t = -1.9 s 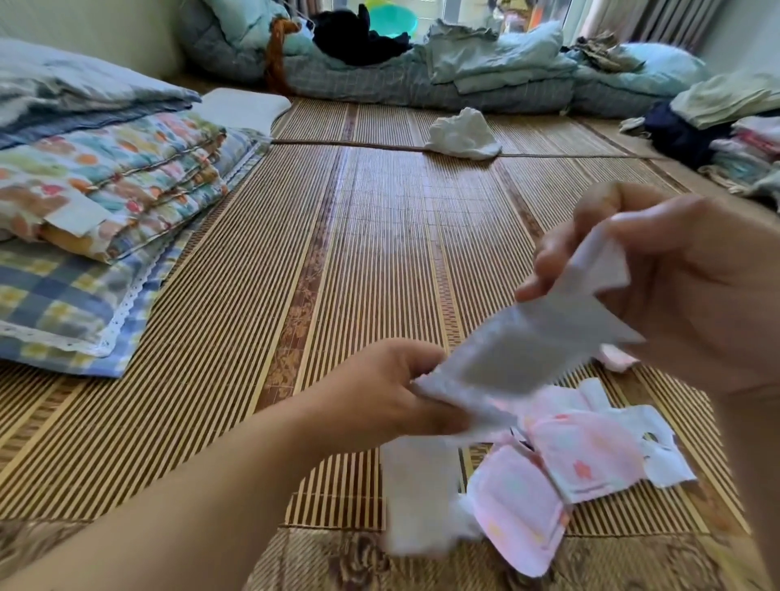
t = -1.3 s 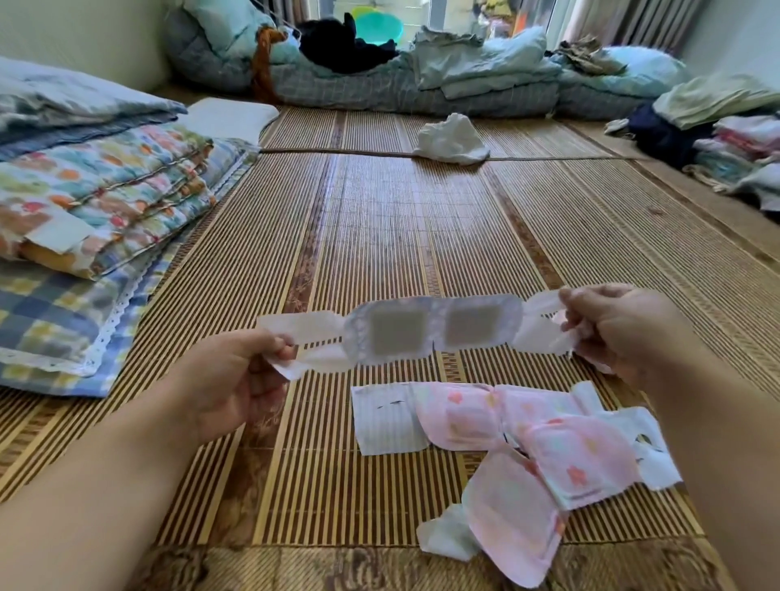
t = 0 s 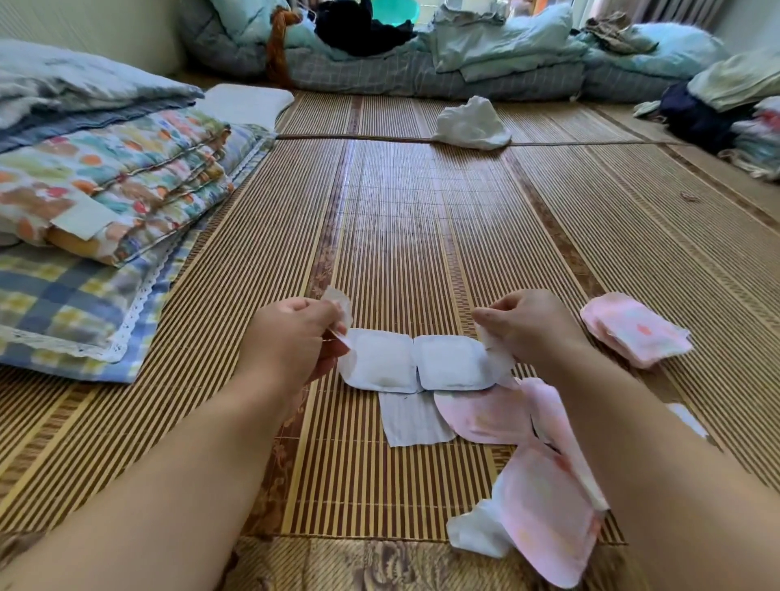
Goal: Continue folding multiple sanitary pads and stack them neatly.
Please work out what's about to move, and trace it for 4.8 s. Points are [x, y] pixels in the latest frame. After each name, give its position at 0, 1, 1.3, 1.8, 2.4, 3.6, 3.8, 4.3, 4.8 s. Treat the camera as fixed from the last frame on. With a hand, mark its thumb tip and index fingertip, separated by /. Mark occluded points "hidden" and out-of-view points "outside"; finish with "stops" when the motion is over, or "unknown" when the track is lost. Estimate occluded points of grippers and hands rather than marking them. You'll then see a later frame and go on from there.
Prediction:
blue patterned pad with white backing: [416, 363] [417, 363] [417, 362] [413, 362] [415, 362] [417, 362] [416, 361] [412, 338] [409, 360]
left hand: [332, 302]/[341, 316] [357, 349]/[330, 341] [359, 351]/[342, 361] [353, 346]/[341, 358] [354, 348]/[339, 361] [355, 351]/[340, 360] [354, 349]/[340, 361] [410, 311]/[414, 320] [405, 310]/[415, 327]
right hand: [467, 307]/[479, 323] [503, 321]/[512, 331] [473, 364]/[492, 370] [419, 378]/[440, 377] [443, 368]/[456, 375] [472, 366]/[496, 372] [474, 364]/[492, 376] [423, 306]/[419, 308] [399, 331]/[405, 311]

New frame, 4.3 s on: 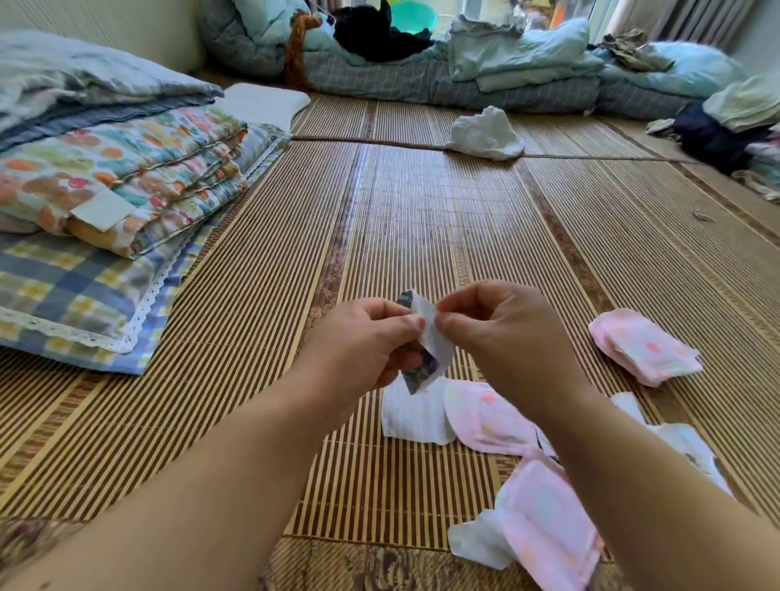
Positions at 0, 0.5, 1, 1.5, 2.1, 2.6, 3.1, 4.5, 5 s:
blue patterned pad with white backing: [423, 344] [419, 366] [612, 282] [643, 336] [656, 337] stops
pink floral pad with white wings: [512, 419] [512, 419] [512, 419] [512, 419] [489, 417] [475, 394] [474, 391] [428, 372] [423, 369]
left hand: [421, 317]/[425, 326] [417, 316]/[426, 333] [441, 346]/[441, 354] [442, 370]/[444, 376] [421, 378]/[406, 388] [371, 309]/[370, 285] [341, 344]/[339, 311] [305, 360]/[310, 363] [340, 350]/[344, 315]
right hand: [435, 312]/[431, 314] [410, 337]/[417, 317] [628, 285]/[629, 282] [671, 334]/[696, 331] [479, 445]/[473, 371] [506, 404]/[505, 358] [540, 381]/[548, 384] [520, 367]/[540, 383] [482, 338]/[492, 305]

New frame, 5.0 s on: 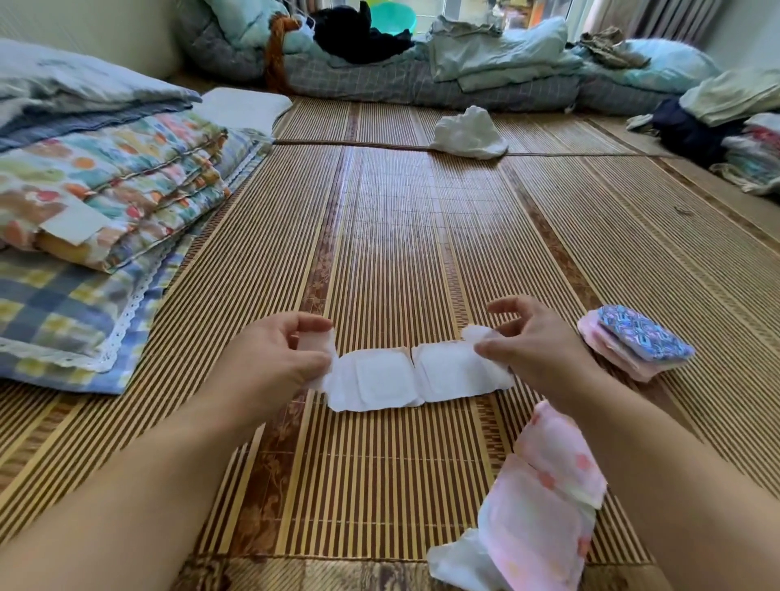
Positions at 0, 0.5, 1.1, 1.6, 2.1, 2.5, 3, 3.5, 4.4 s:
pink floral pad with white wings: [414, 374] [416, 377] [413, 377] [409, 375] [415, 375] [414, 366] [412, 357] [428, 384] [649, 323]
left hand: [329, 359]/[331, 323] [404, 355]/[398, 309] [346, 350]/[336, 337] [356, 365]/[332, 349] [360, 366]/[347, 375] [366, 356]/[354, 317] [374, 329]/[366, 299] [415, 344]/[432, 319] [457, 377]/[469, 361]
right hand: [473, 340]/[482, 307] [454, 357]/[447, 318] [449, 376]/[448, 388] [440, 366]/[422, 364] [477, 366]/[495, 376] [455, 329]/[467, 303] [444, 318]/[448, 294] [411, 340]/[409, 308] [661, 320]/[668, 322]

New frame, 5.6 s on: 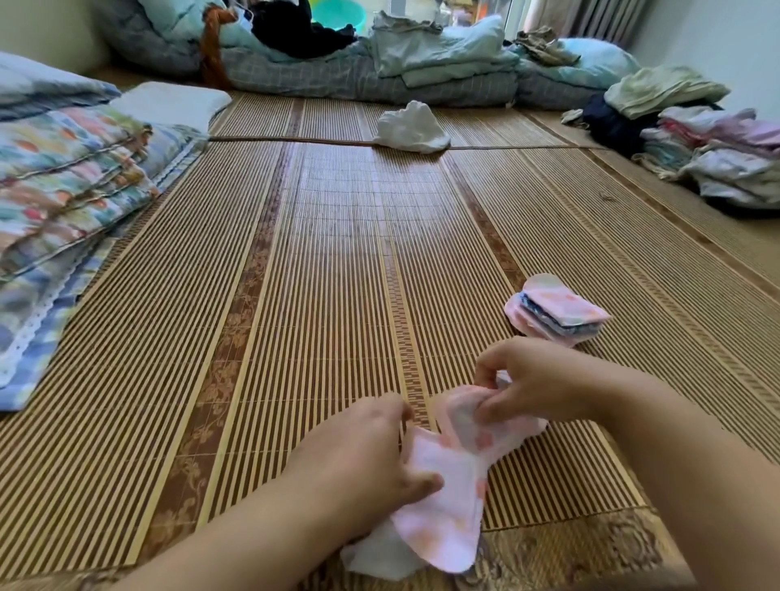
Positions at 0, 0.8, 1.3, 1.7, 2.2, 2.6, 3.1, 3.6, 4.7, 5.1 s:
pink floral pad with white wings: [466, 456] [417, 331] [397, 307] [358, 404] [359, 403] [357, 399] [356, 400] [358, 401] [364, 399] [367, 364]
left hand: [450, 478]/[420, 413] [308, 334]/[316, 336] [233, 308]/[242, 293] [180, 408]/[204, 415] [228, 398]/[201, 411] [217, 368]/[205, 375] [282, 361]/[275, 334] [298, 365]/[294, 337] [300, 401]/[275, 403] [293, 355]/[287, 345]
right hand: [472, 416]/[484, 404] [481, 314]/[487, 316] [466, 302]/[464, 298] [464, 417]/[442, 421] [467, 369]/[484, 384] [476, 348]/[479, 342] [375, 359]/[383, 336] [379, 384]/[363, 351] [418, 388]/[438, 390] [433, 339]/[441, 337]

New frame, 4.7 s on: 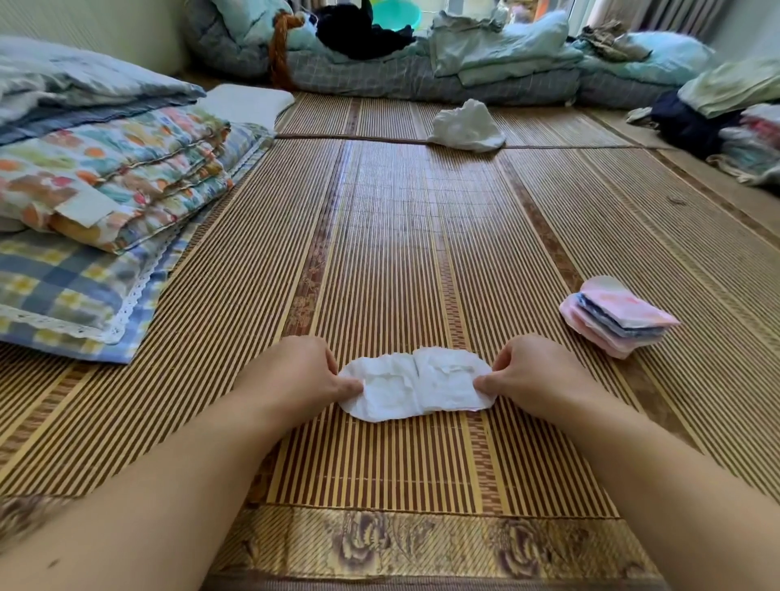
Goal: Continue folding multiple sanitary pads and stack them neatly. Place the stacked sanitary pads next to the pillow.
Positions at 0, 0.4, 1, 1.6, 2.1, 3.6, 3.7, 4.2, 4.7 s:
blue patterned pad with white backing: [615, 324] [615, 324] [615, 324] [615, 324] [615, 324] [488, 361] [454, 403] hidden hidden
pink floral pad with white wings: [417, 383] [424, 349] [428, 358] [504, 295] [617, 291] [486, 335] [448, 381] hidden hidden
stack of folded pink pads: [606, 334] [606, 334] [606, 334] [606, 334] [606, 334] [483, 370] [446, 413] [443, 367] [405, 430]
left hand: [360, 378]/[337, 378] [358, 334]/[353, 324] [413, 323]/[425, 293] [456, 311]/[456, 279] [574, 351]/[580, 326] [477, 409]/[481, 336] [444, 448]/[451, 364] [442, 388]/[422, 324] [359, 409]/[421, 263]
right hand: [470, 377]/[491, 381] [489, 330]/[498, 328] [428, 333]/[429, 317] [504, 293]/[501, 304] [618, 284]/[628, 271] [469, 419]/[493, 277] [439, 463]/[463, 317] [442, 388]/[460, 313] [412, 354]/[367, 302]

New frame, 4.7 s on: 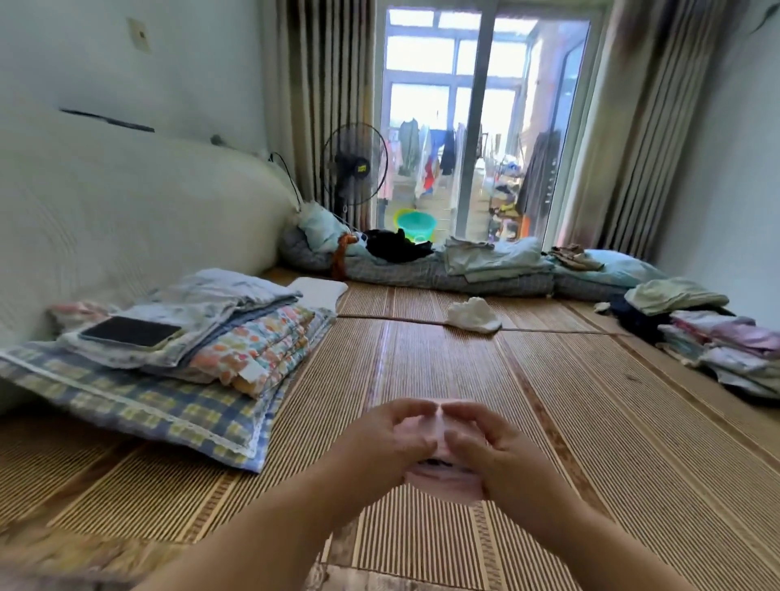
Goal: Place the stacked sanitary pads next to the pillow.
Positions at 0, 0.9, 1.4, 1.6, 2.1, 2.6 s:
stack of folded pink pads: [444, 453] [390, 291] [282, 68] [126, 50] outside [26, 453]
left hand: [434, 444]/[446, 413] [385, 303]/[390, 293] [284, 106]/[278, 94] [128, 95]/[135, 78] outside [14, 470]/[35, 449]
right hand: [444, 438]/[434, 422] [391, 311]/[387, 291] [284, 107]/[275, 80] [136, 89]/[128, 65] outside [32, 462]/[41, 448]

